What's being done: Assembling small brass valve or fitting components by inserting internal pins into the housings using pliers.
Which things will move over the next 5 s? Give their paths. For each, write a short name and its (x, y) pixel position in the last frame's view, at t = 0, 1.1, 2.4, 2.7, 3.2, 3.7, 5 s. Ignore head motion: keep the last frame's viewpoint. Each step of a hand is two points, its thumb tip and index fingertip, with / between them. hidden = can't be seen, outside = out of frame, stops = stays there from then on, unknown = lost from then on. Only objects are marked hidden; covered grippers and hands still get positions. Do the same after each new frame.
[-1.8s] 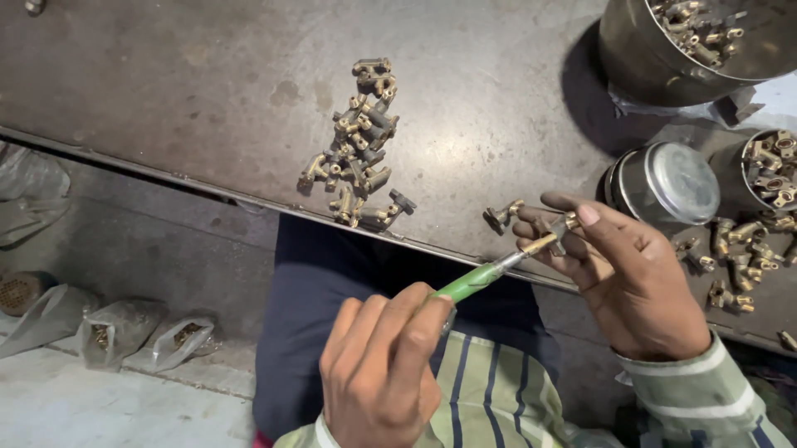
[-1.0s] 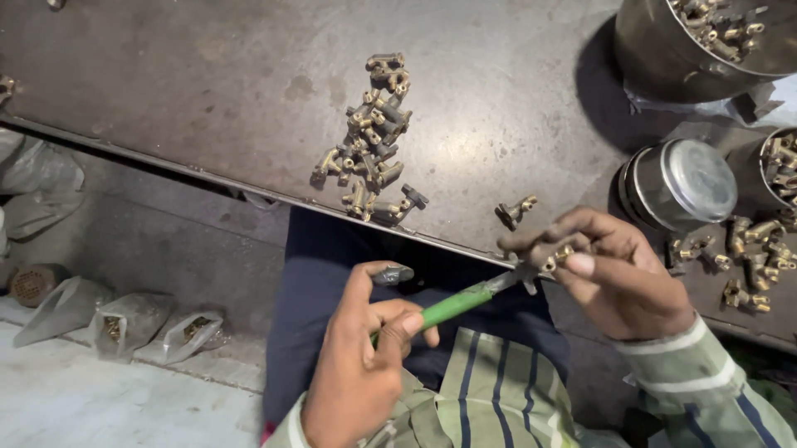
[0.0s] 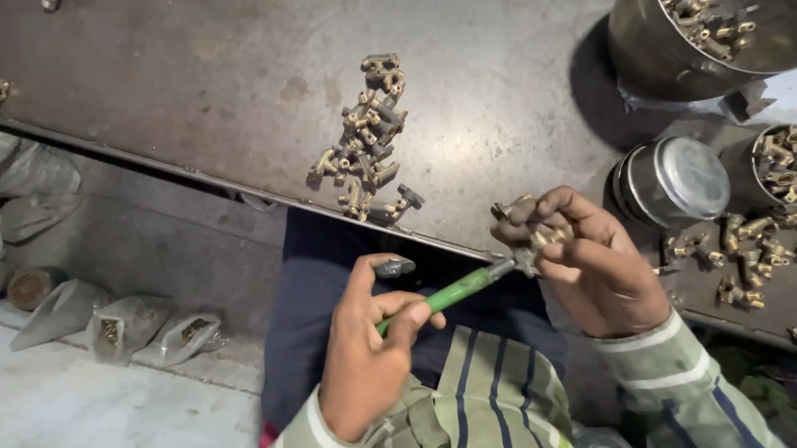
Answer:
green-handled tool: (448, 296) (457, 307) (438, 307) (438, 310) (437, 304) (418, 296) (430, 285)
brass valve housing: (538, 246) (558, 225) (515, 245) (518, 268) (516, 254) hidden hidden
brass valve housing: (402, 203) (402, 203) (402, 203) (402, 203) (402, 203) (402, 203) (481, 246)
left hand: (424, 303)/(409, 261) (445, 312)/(429, 272) (441, 318)/(416, 267) (426, 316)/(408, 267) (428, 314)/(402, 256) (405, 314)/(382, 262) (421, 305)/(415, 247)
right hand: (556, 248)/(541, 216) (577, 215)/(560, 216) (541, 249)/(516, 225) (563, 250)/(518, 234) (529, 257)/(518, 232) unknown

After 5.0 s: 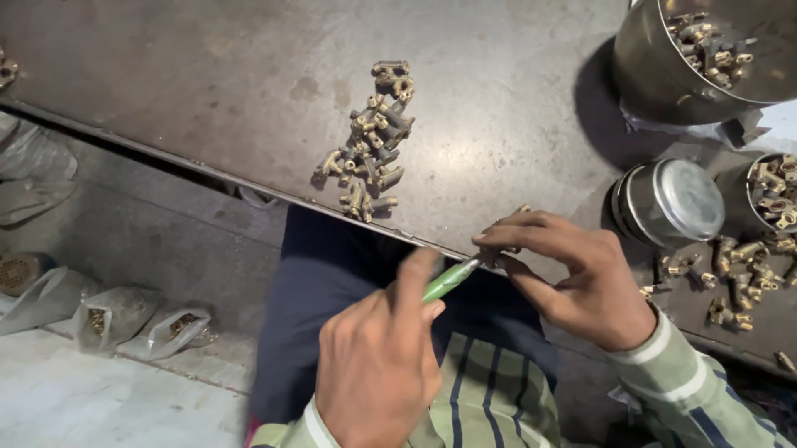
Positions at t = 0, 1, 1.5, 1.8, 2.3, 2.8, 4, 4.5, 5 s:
green-handled tool: (438, 287) (417, 293) (412, 301) (414, 306) (419, 297) (417, 291) (425, 324) (433, 309) (433, 309)
brass valve housing: (519, 213) (521, 214) (522, 215) (503, 232) (567, 190) (560, 198) (501, 279) (491, 281) (489, 285)
brass valve housing: (494, 251) (485, 210) (422, 217) stops
tapered brass pin: hidden (454, 239) (455, 252) (457, 258) (478, 247) (479, 239) hidden hidden hidden
left hand: (428, 307)/(427, 249) (406, 301)/(395, 263) (403, 309)/(379, 267) (404, 309)/(377, 261) (415, 307)/(390, 251) (405, 303)/(379, 244) (423, 329)/(403, 272) (428, 319)/(413, 279) (424, 323)/(413, 285)
right hand: (512, 271)/(487, 230) (513, 204)/(506, 174) (538, 234)/(529, 208) (538, 246)/(517, 214) (563, 211)/(556, 192) (566, 216)/(550, 196) (522, 290)/(500, 250) (508, 297)/(496, 262) (506, 297)/(495, 267)

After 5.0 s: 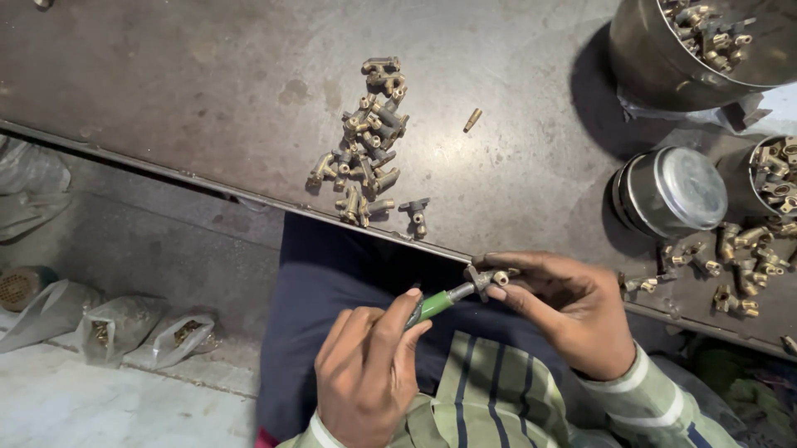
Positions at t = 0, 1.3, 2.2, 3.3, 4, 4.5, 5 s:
green-handled tool: (431, 307) (579, 379) (531, 341) (454, 286) (442, 291) (455, 302) (454, 313)
brass valve housing: (487, 280) (591, 333) (558, 302) (535, 236) (523, 243) (524, 244) (563, 218)
tapered brass pin: hidden (495, 282) (494, 225) (518, 245) hidden hidden (529, 249)
left hand: (422, 322)/(408, 285) (454, 336)/(461, 262) (495, 364)/(448, 258) (418, 313)/(438, 283) (420, 307)/(407, 260) (441, 314)/(422, 270) (439, 320)/(422, 276)
right hand: (504, 291)/(492, 262) (538, 329)/(519, 296) (514, 289)/(495, 273) (551, 214)/(525, 211) (545, 237)/(522, 220) (544, 242)/(528, 224) (577, 219)/(557, 208)

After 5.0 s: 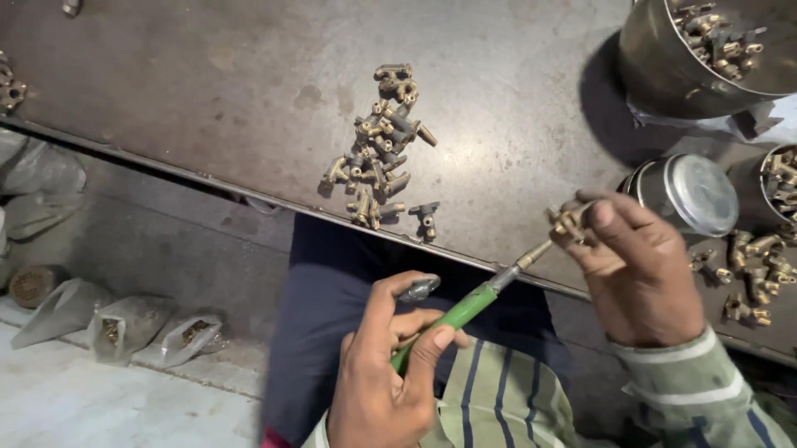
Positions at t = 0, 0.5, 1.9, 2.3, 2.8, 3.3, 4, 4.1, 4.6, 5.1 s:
green-handled tool: (458, 316) (447, 300) (434, 318) (421, 305) (367, 314) (384, 305) (438, 289) (443, 290) (427, 298) (432, 322)
brass valve housing: (569, 224) (523, 265) (527, 266) hidden hidden hidden hidden hidden hidden hidden
brass valve housing: (426, 219) (426, 219) (426, 219) (426, 219) (434, 220) (470, 202) (524, 176) stops
tapered brass pin: (426, 134) (426, 134) (426, 134) (426, 134) (426, 134) (428, 131) (507, 238) (516, 241) (512, 238) (501, 273)
left hand: (443, 323)/(426, 279) (420, 319)/(418, 288) (430, 323)/(404, 264) (416, 319)/(387, 267) (363, 329)/(330, 287) (378, 318)/(342, 280) (422, 303)/(397, 256) (428, 309)/(409, 262) (416, 318)/(402, 276) (419, 333)/(400, 275)
right hand: (583, 225)/(563, 213) (541, 257)/(522, 252) (549, 265)/(535, 245) (719, 122)/(722, 106) (425, 236)/(434, 209) (429, 137)/(441, 119) (525, 242)/(506, 224) (524, 247)/(505, 232) (533, 244)/(514, 235) (518, 276)/(500, 268)

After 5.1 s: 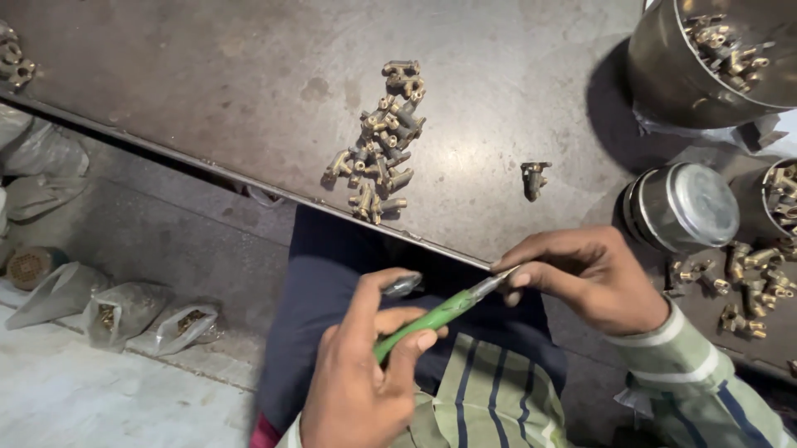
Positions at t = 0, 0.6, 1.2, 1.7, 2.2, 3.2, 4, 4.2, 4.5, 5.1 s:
green-handled tool: (436, 319) (403, 298) (452, 285) (385, 296) (461, 305) (599, 389) (557, 356) (473, 303) (449, 299) (458, 299)
brass valve housing: (534, 178) (544, 194) (503, 240) (438, 249) (572, 248) (621, 341) (580, 304) (542, 268) (571, 234) (540, 258)
tapered brass pin: (509, 271) (458, 237) hidden hidden (508, 241) (519, 284) (515, 231) (542, 205) (539, 248) hidden
left hand: (421, 329)/(405, 270) (401, 313)/(373, 266) (429, 317)/(429, 274) (384, 308)/(373, 279) (439, 317)/(422, 263) (438, 334)/(501, 269) (494, 360)/(465, 258) (475, 333)/(439, 259) (423, 310)/(408, 276) (426, 310)/(419, 275)
right hand: (523, 277)/(505, 268) (543, 177)/(541, 175) (518, 272)/(517, 254) (538, 222)/(519, 214) (579, 225)/(554, 214) (559, 336)/(537, 299) (542, 296)/(519, 273) (516, 266)/(513, 260) (600, 223)/(565, 215) (564, 257)/(545, 238)

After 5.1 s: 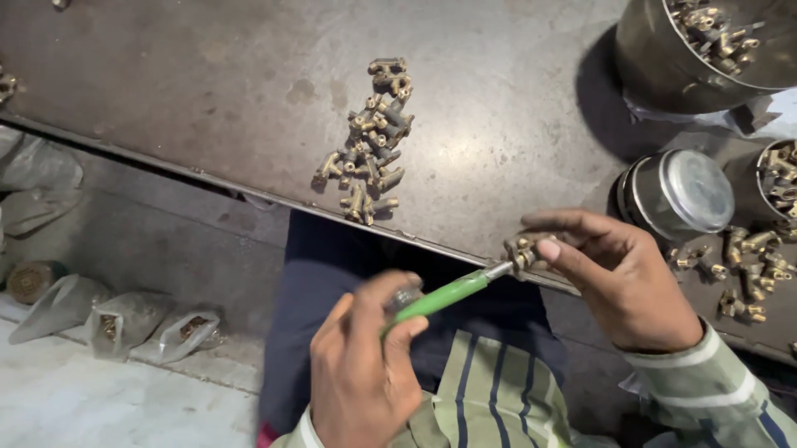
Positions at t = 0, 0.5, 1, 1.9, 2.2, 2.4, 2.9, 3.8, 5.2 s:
green-handled tool: (442, 297) (435, 294) (454, 305) (447, 309) (439, 291) (437, 320) (441, 306) (419, 298) (320, 301)
brass valve housing: (524, 253) (513, 256) (532, 249) (527, 242) (514, 248) (520, 262) (529, 255) (656, 120) hidden
left hand: (410, 310)/(401, 276) (408, 309)/(407, 282) (413, 306)/(403, 275) (432, 319)/(414, 273) (409, 319)/(410, 287) (409, 320)/(398, 276) (427, 318)/(411, 272) (413, 312)/(387, 260) (313, 319)/(281, 288)
right hand: (549, 250)/(531, 232) (543, 246)/(520, 241) (547, 247)/(531, 233) (563, 224)/(537, 214) (550, 234)/(516, 228) (542, 256)/(525, 246) (555, 258)/(534, 231) (656, 153)/(647, 142) (387, 231)/(358, 217)

